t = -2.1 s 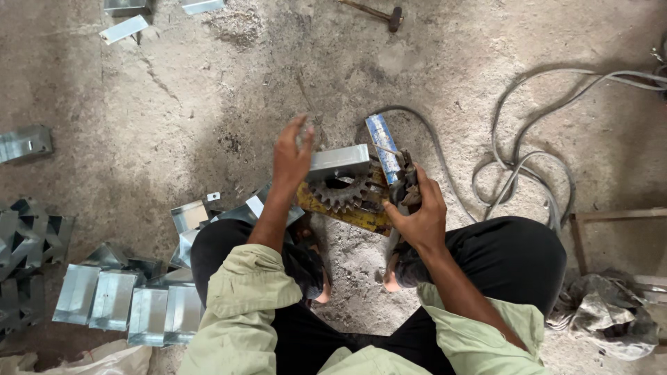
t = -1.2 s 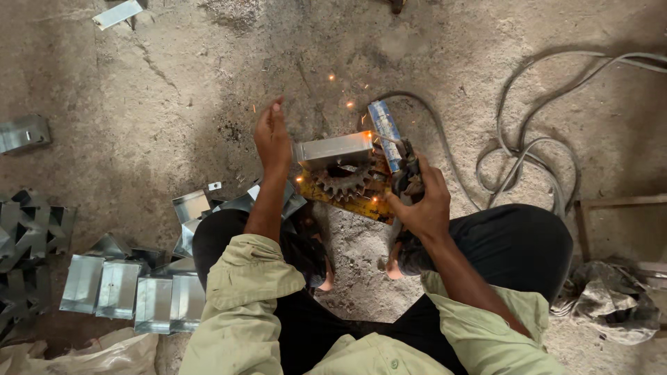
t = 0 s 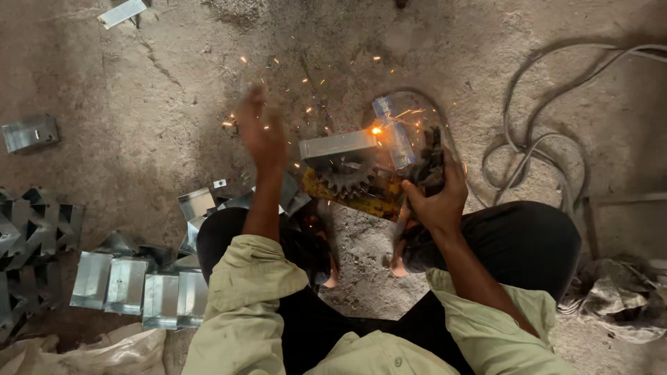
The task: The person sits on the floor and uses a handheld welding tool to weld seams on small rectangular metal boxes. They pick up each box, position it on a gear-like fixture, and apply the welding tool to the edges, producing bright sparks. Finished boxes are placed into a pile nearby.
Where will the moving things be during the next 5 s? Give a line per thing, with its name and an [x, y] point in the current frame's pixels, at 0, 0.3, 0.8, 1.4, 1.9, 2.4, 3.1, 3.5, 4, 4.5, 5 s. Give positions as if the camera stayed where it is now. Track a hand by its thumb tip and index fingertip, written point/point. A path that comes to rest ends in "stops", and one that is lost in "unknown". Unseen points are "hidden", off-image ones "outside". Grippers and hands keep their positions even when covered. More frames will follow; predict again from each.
welding electrode holder: [429, 165] [428, 165] [414, 173] [413, 171] [418, 169] [418, 169] [429, 164] [429, 165] [424, 165] stops
rectangular sheet-metal box: [338, 149] [343, 146] [339, 127] [337, 129] [339, 127] [339, 123] [341, 127] [335, 127] [351, 140] [348, 145] [348, 145]
left hand: [279, 107]/[262, 91] [344, 151]/[339, 133] [340, 126]/[338, 130] [335, 130]/[339, 138] [337, 131]/[339, 141] [339, 127]/[342, 135] [338, 128]/[344, 131] [340, 140]/[347, 133] [344, 134]/[352, 127] [324, 109]/[324, 98] [313, 106]/[313, 97]
right hand: [405, 183]/[440, 145] [406, 183]/[440, 146] [395, 189]/[425, 156] [396, 190]/[424, 152] [398, 188]/[429, 150] [400, 188]/[426, 146] [406, 182]/[440, 146] [406, 182]/[440, 148] [403, 183]/[438, 148] [401, 186]/[431, 148] [405, 188]/[420, 156]

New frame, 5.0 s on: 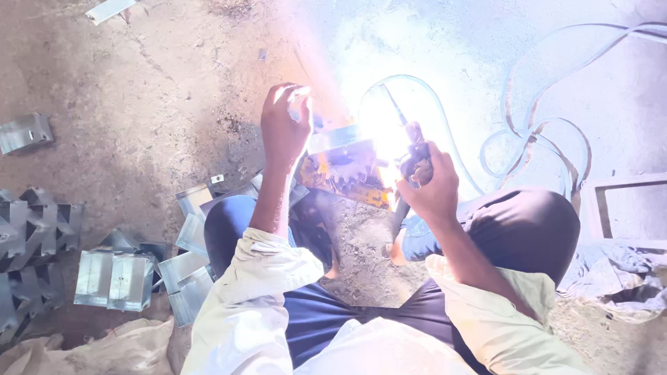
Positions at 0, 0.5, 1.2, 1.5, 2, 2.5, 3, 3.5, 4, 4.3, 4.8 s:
welding electrode holder: [417, 159] [418, 160] [435, 154] [419, 159] [410, 164] [409, 164] [411, 161] [423, 163] [435, 156] [432, 159] [426, 158]
rectangular sheet-metal box: [339, 140] [340, 119] [341, 99] [334, 121] [335, 117] [335, 119] [333, 117] [341, 122] [177, 61] [147, 22] [147, 22]
left hand: [305, 100]/[305, 91] [302, 98]/[295, 80] [343, 116]/[332, 107] [332, 124]/[327, 122] [334, 119]/[333, 124] [335, 122]/[334, 127] [336, 124]/[335, 126] [333, 124]/[324, 123] [194, 85]/[161, 72] [153, 179]/[138, 162] [254, 261]/[241, 256]
right hand: [401, 180]/[416, 147] [402, 180]/[422, 143] [412, 170]/[444, 137] [398, 178]/[428, 144] [395, 183]/[420, 144] [395, 184]/[418, 145] [397, 184]/[418, 143] [403, 180]/[430, 144] [413, 175]/[439, 148] [411, 179]/[437, 150] [409, 180]/[432, 153]

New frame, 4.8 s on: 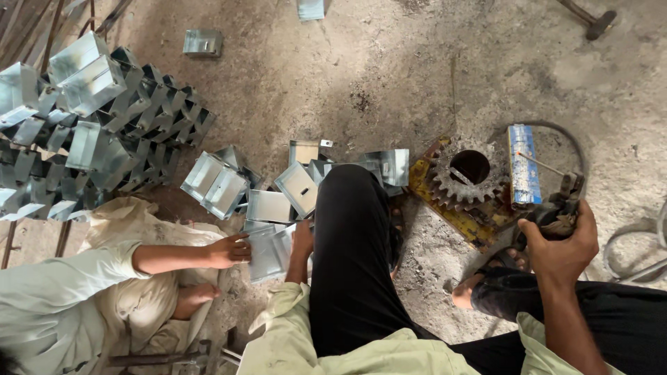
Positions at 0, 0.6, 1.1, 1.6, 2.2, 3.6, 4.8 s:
welding electrode holder: [560, 209] [568, 212] [575, 210] [581, 215] [588, 215] [569, 210] [597, 210]
rectangular sheet-metal box: hidden [306, 229] [286, 176] [459, 81] [494, 148] [495, 144] [488, 143]
left hand: [325, 222]/[316, 213] [303, 228]/[294, 218] [250, 181]/[246, 173] [395, 95]/[404, 71] [452, 154]/[465, 124] [465, 154]/[473, 149] [464, 157]/[468, 152]
right hand: [525, 223]/[570, 207] [529, 222]/[574, 203] [535, 217]/[579, 200] [544, 220]/[599, 202] [548, 216]/[612, 205] [535, 218]/[593, 196] [556, 214]/[619, 200]

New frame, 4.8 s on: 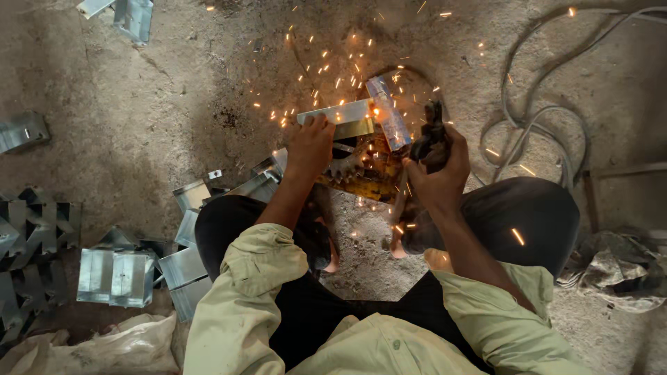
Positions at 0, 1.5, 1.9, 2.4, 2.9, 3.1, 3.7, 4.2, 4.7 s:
welding electrode holder: [431, 142] [427, 145] [406, 159] [399, 162] [402, 163] [400, 163] [416, 151] [423, 152] [424, 149]
rectangular sheet-metal box: [336, 120] [320, 130] [322, 130] [322, 130] [322, 130] [322, 130] [322, 130] [324, 133] [328, 140]
left hand: [327, 139]/[328, 132] [330, 128]/[339, 120] [337, 120]/[332, 112] [317, 99]/[316, 94] [306, 94]/[305, 88] [304, 93]/[302, 88] [275, 78]/[267, 59] [322, 137]/[328, 124] [338, 131]/[324, 99]
right hand: [407, 159]/[441, 127] [403, 163]/[438, 132] [389, 178]/[415, 141] [385, 182]/[407, 145] [388, 182]/[408, 143] [387, 182]/[407, 143] [396, 170]/[424, 136] [401, 170]/[435, 135] [401, 168]/[434, 134]

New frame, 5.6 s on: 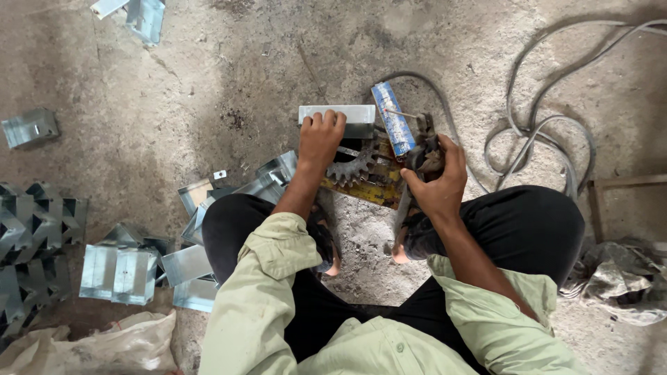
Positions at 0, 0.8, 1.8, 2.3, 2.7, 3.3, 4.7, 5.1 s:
welding electrode holder: [425, 150] [420, 162] [420, 156] [425, 150] [433, 146] [413, 160] stops
rectangular sheet-metal box: [337, 120] [338, 120] [337, 115] [339, 119] [329, 105] [337, 139] stops
left hand: [334, 126]/[336, 117] [337, 137]/[338, 129] [342, 135]/[342, 133] [337, 120]/[329, 133] [326, 118]/[325, 114] [334, 128]/[342, 126] [322, 107]/[323, 102] [324, 107]/[325, 100]
right hand: [405, 170]/[438, 135] [399, 173]/[427, 135] [400, 172]/[427, 134] [405, 168]/[440, 133] [405, 164]/[446, 131] [392, 176]/[425, 142] stops

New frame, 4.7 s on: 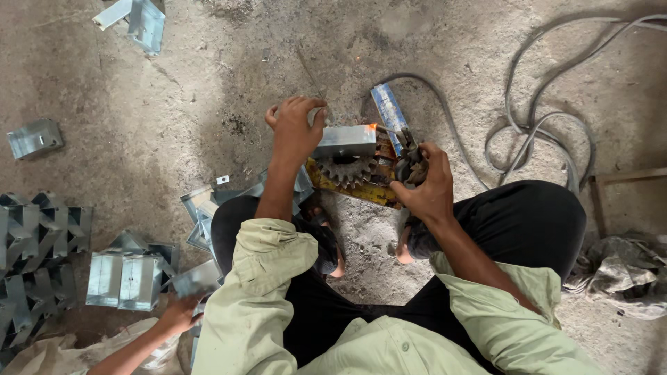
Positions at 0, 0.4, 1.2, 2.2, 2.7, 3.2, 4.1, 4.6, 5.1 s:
welding electrode holder: [411, 162] [415, 160] [437, 152] [433, 150] [431, 153] [436, 156] [420, 154] [408, 159] [412, 160]
rectangular sheet-metal box: [340, 141] [340, 141] [349, 142] outside outside outside outside hidden hidden
rectangular sheet-metal box: hidden hidden hidden [224, 251] [224, 243] [116, 180] [336, 142] [343, 142] [343, 142]
left hand: [323, 112]/[324, 107] [325, 112]/[326, 105] [357, 163]/[349, 122] [215, 265]/[188, 281] [223, 249]/[223, 245] [160, 195]/[127, 186] [343, 133]/[345, 126] [334, 115]/[332, 101] [307, 100]/[305, 91]
right hand: [396, 181]/[422, 143] [397, 179]/[423, 142] [414, 168]/[450, 137] [417, 168]/[449, 141] [413, 169]/[445, 142] [416, 172]/[451, 141] [398, 172]/[433, 139] [394, 177]/[419, 142] [394, 174]/[418, 141]

